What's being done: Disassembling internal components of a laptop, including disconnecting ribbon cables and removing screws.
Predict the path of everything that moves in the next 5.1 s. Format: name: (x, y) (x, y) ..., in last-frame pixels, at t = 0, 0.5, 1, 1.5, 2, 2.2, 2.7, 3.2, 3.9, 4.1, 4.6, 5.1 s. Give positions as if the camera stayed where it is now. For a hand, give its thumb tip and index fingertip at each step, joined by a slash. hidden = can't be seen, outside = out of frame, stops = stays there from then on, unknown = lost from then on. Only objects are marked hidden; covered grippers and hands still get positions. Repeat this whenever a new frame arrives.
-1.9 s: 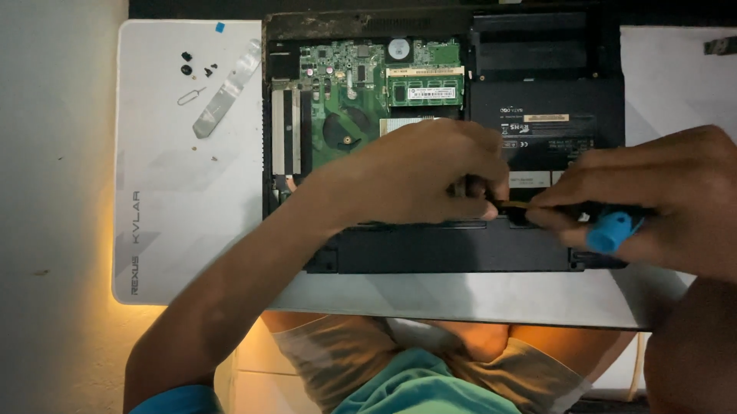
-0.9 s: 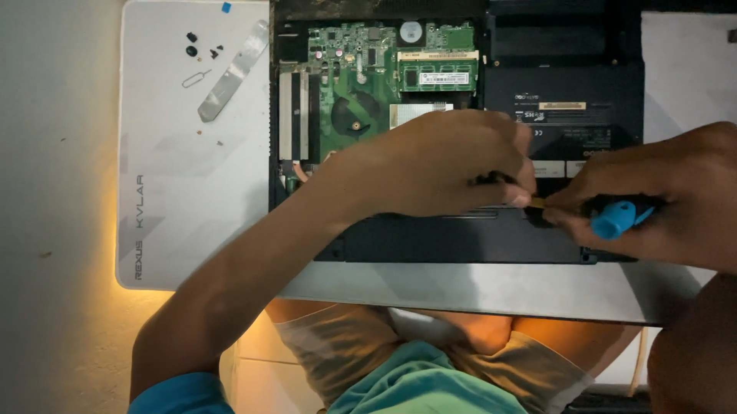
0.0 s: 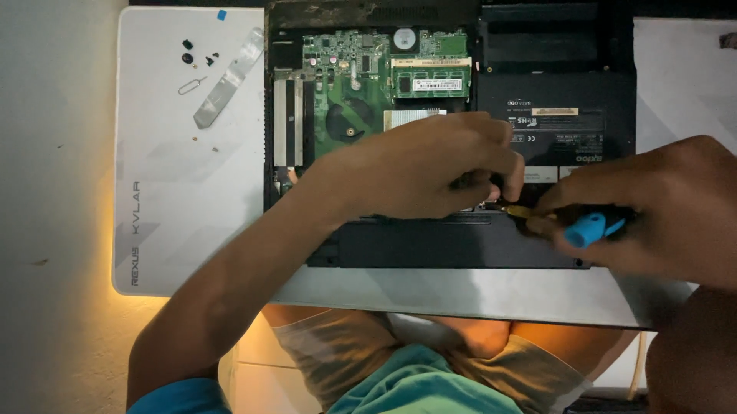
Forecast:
blue and black screwdriver: (593, 228) (631, 227) (593, 269) (567, 282) (596, 263) (597, 258) (599, 268) (608, 260) (592, 244) (591, 242) (596, 240) (587, 259)
thin cable with white connector: (516, 212) (525, 211) (515, 207) (533, 199) (530, 198) (531, 201) (536, 200) (534, 199) (523, 198) (519, 197) (511, 203) (521, 201)
left hand: (484, 189)/(502, 197) (479, 189)/(498, 190) (469, 186)/(490, 183) (479, 192)/(492, 189) (471, 190)/(490, 191) (472, 190)/(490, 191) (475, 192)/(488, 194) (476, 195)/(488, 193) (471, 193)/(484, 192) (470, 194)/(487, 190) (470, 194)/(488, 189) (470, 185)/(487, 191)
right hand: (575, 243)/(556, 218) (637, 228)/(606, 218) (532, 240)/(548, 250) (522, 257)/(531, 259) (543, 231)/(556, 244) (544, 225)/(563, 245) (549, 237)/(561, 254) (551, 234)/(567, 242) (539, 208)/(554, 231) (538, 208)/(551, 228) (541, 205)/(566, 236) (531, 216)/(552, 244)

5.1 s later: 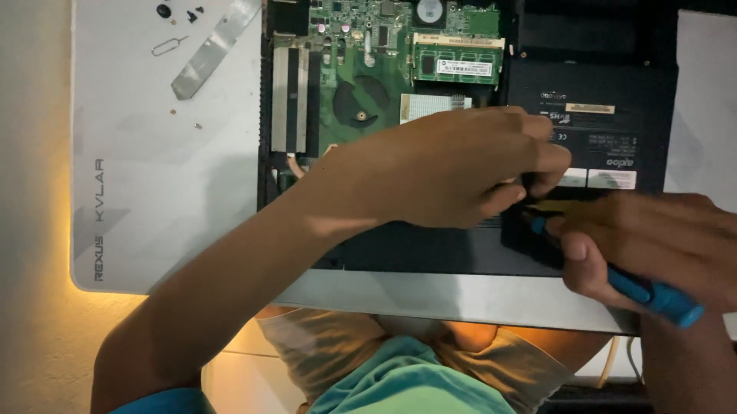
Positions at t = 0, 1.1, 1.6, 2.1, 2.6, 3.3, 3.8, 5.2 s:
blue and black screwdriver: (614, 273) (656, 238) (647, 241) (627, 238) (642, 228) (650, 219) (636, 228) (581, 268)
thin cable with white connector: (553, 206) (544, 213) (534, 216) (551, 200) (534, 213) (532, 217) (524, 218) (511, 215)
left hand: (500, 184)/(521, 195) (501, 190)/(519, 197) (503, 198)/(522, 198) (500, 208)/(527, 193) (500, 204)/(526, 193) (502, 202)/(519, 205) (498, 204)/(519, 198) (477, 199)/(506, 204)
right hand: (558, 220)/(574, 251) (650, 223)/(625, 220) (587, 198)/(592, 225) (565, 198)/(580, 223) (579, 191)/(580, 211) (585, 180)/(588, 205) (576, 194)/(578, 221) (578, 257)/(549, 226)

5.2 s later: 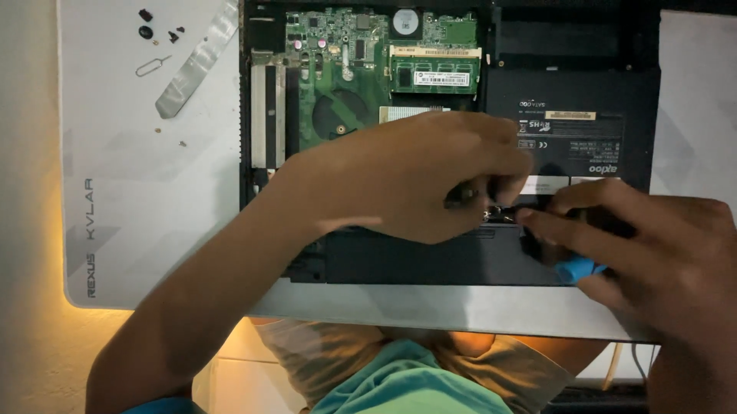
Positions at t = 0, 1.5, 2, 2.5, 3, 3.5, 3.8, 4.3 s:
blue and black screwdriver: (579, 269) (586, 248) (584, 248) (686, 242) (643, 201) (628, 218) (617, 222) (604, 226)
thin cable with white connector: (503, 215) (516, 215) (522, 209) (541, 212) (539, 199) (535, 199) (530, 198) (522, 203)
left hand: (463, 199)/(492, 204) (478, 202)/(489, 202) (496, 230)/(510, 201) (494, 208)/(493, 207) (489, 212)/(490, 202) (484, 211)/(483, 202) (487, 209)/(489, 204) (490, 217)/(495, 204)
right hand: (577, 259)/(545, 227) (563, 258)/(540, 207) (570, 260)/(536, 219) (603, 237)/(601, 181) (569, 188)/(579, 183) (555, 195)/(581, 208) (545, 204)/(572, 212) (537, 208)/(556, 224)

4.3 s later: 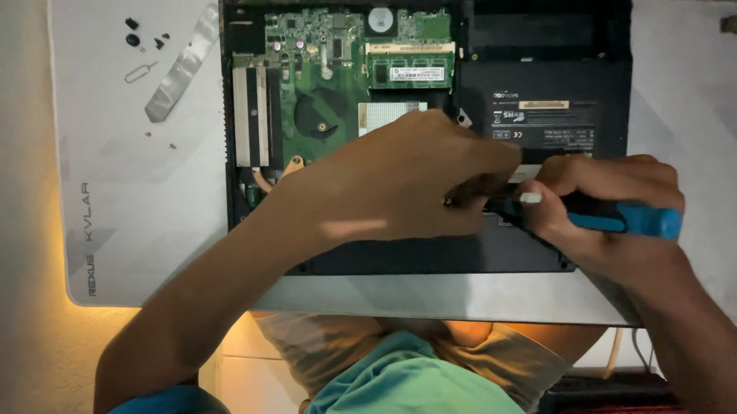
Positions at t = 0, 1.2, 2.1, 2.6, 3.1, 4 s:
blue and black screwdriver: (593, 215) (605, 234) (587, 241) (581, 211) (600, 221) (589, 218)
thin cable with white connector: (507, 195) (526, 188) (524, 180) (517, 159) (523, 174) (516, 174)
right hand: (525, 200)/(545, 215) (538, 204)/(558, 213) (513, 209)/(534, 222) (503, 203)/(529, 212) (525, 197)/(549, 217) (517, 193)/(542, 220)

